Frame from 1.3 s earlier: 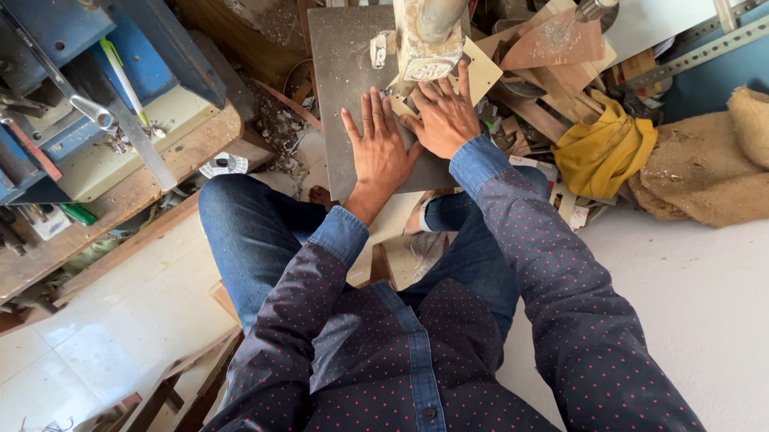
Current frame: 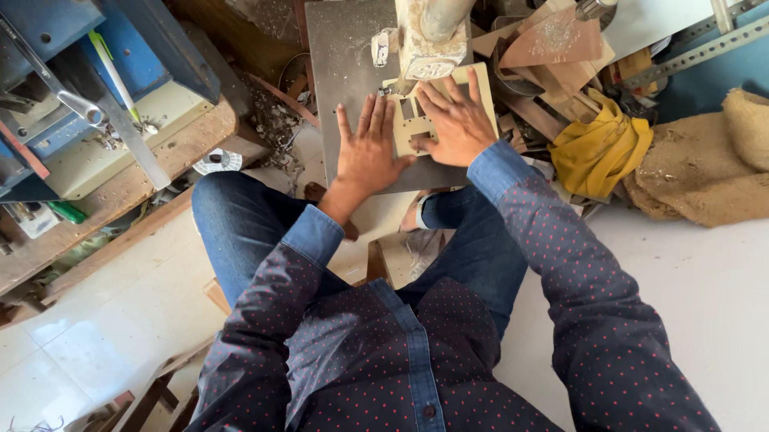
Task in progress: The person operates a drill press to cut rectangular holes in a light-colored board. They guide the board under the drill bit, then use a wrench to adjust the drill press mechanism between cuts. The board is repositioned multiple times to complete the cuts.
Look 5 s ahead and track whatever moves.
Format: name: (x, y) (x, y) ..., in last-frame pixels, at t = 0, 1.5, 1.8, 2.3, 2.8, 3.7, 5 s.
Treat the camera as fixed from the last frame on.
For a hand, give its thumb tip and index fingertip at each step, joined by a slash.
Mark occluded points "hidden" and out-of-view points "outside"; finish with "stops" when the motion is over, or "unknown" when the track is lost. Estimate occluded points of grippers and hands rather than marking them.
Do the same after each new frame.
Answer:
cream board with rectangular cutouts: (439, 110) (434, 96) (434, 95) (434, 94) (434, 110) (432, 126) (422, 130)
left hand: (415, 164)/(388, 102) (408, 138)/(384, 83) (408, 136)/(385, 82) (409, 131)/(384, 77) (399, 133)/(389, 73) (435, 165)/(376, 119) (428, 161)/(370, 112)
right hand: (414, 145)/(422, 90) (412, 143)/(419, 77) (413, 139)/(416, 73) (411, 138)/(415, 71) (425, 125)/(426, 82) (418, 130)/(411, 87) (408, 129)/(413, 90)

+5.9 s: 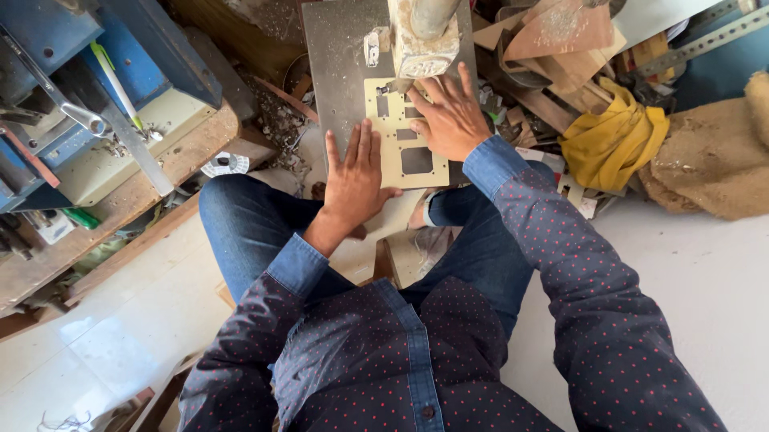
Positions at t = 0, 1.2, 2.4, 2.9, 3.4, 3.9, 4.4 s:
cream board with rectangular cutouts: (405, 132) (404, 127) (403, 123) (404, 121) stops
right hand: (412, 126)/(409, 86) (408, 122)/(414, 90) (407, 117)/(414, 90) (406, 115)/(414, 89) stops

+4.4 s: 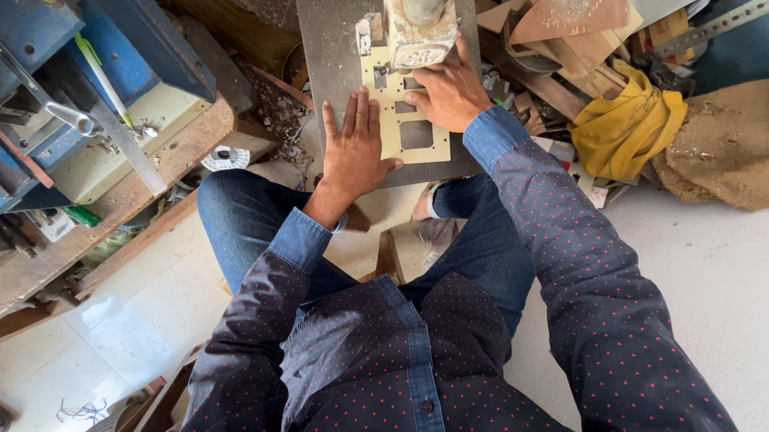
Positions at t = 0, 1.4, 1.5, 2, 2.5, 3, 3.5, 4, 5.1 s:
cream board with rectangular cutouts: (404, 106) (404, 101) (404, 99) (401, 103) (390, 98) (386, 99) (386, 97) stops
left hand: (400, 167)/(370, 101) (403, 161)/(370, 95) (403, 160)/(371, 95) (381, 156)/(368, 84) (382, 122)/(366, 64) (413, 135)/(365, 83) (413, 134)/(364, 83) (414, 134)/(365, 82) (399, 135)/(366, 71)
right hand: (407, 98)/(415, 75) (405, 94)/(408, 60) (405, 93)/(407, 61) (405, 93)/(414, 61) (409, 112)/(409, 71) (405, 109)/(408, 67) (405, 105)/(408, 65) (404, 106)/(407, 64) (408, 114)/(413, 69)

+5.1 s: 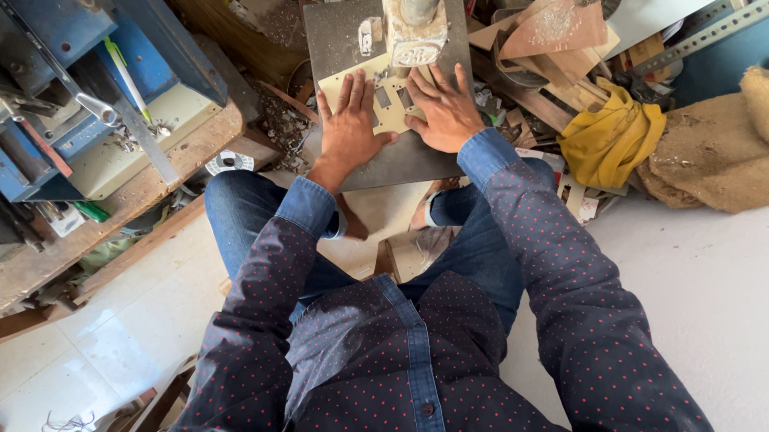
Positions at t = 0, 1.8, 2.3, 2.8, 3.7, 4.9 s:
right hand: (406, 121)/(410, 80) (414, 128)/(422, 94) (417, 142)/(422, 113) (420, 119)/(420, 105) (369, 198)/(367, 193) (393, 147)/(405, 152)

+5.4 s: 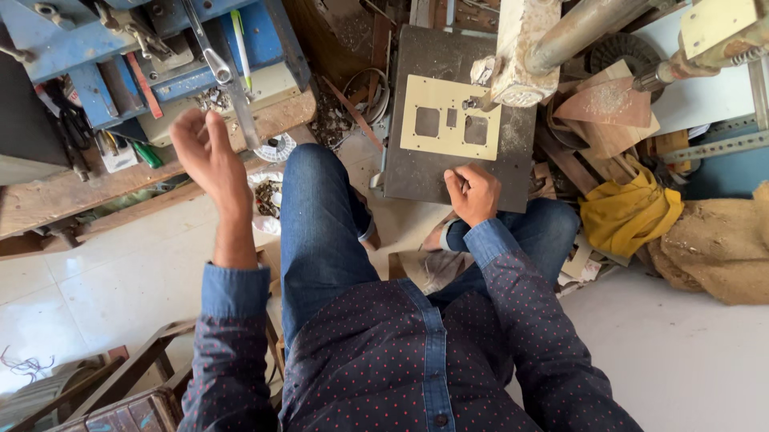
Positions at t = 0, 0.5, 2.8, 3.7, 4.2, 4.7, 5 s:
silver ring wrench: (202, 37) (202, 37) (202, 37) (202, 37) (208, 38) (224, 64) (451, 191)
flat steel ruler: (239, 104) (242, 120) hidden hidden hidden hidden hidden
left hand: (217, 119)/(208, 117) (231, 100)/(234, 101) unknown
right hand: (448, 171)/(454, 175) (448, 171)/(455, 176) (490, 152)/(492, 151) (489, 152)/(491, 152) (489, 151)/(491, 151) (486, 156)/(485, 156) (441, 206)/(417, 205)

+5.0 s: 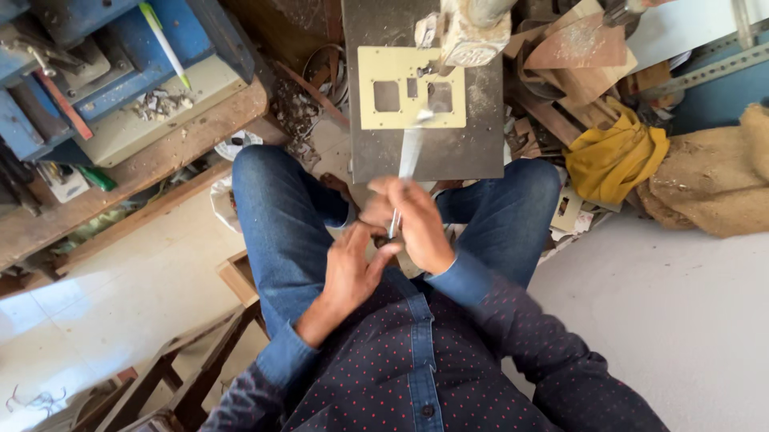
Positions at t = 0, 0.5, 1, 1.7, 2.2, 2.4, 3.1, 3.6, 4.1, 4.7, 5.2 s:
cream board with rectangular cutouts: (412, 88) (412, 88) (412, 88) (412, 88) (412, 88) (412, 88) (413, 90) (442, 81) (427, 94) stops
silver ring wrench: (406, 168) (404, 148) (419, 149) (495, 161) (489, 136) (487, 126) (480, 92) (523, 77) (461, 158) (428, 148) (428, 148)
left hand: (377, 234)/(365, 227) (407, 91)/(405, 85) (415, 81)/(412, 84) (331, 91)/(327, 100) (374, 98)/(382, 102) (372, 100)/(376, 104) (375, 124)/(361, 93) (393, 123)/(380, 87) (316, 104)/(308, 100) (357, 93)/(374, 89) (361, 93)/(376, 109)
right hand: (404, 184)/(381, 186) (412, 139)/(405, 168) (432, 157)/(415, 175) (497, 173)/(488, 169) (482, 53)/(497, 36) (484, 52)/(505, 39) (468, 88)/(463, 93) (501, 95)/(501, 89) (478, 162)/(481, 158) (436, 103)/(441, 95) (444, 98)/(446, 93)

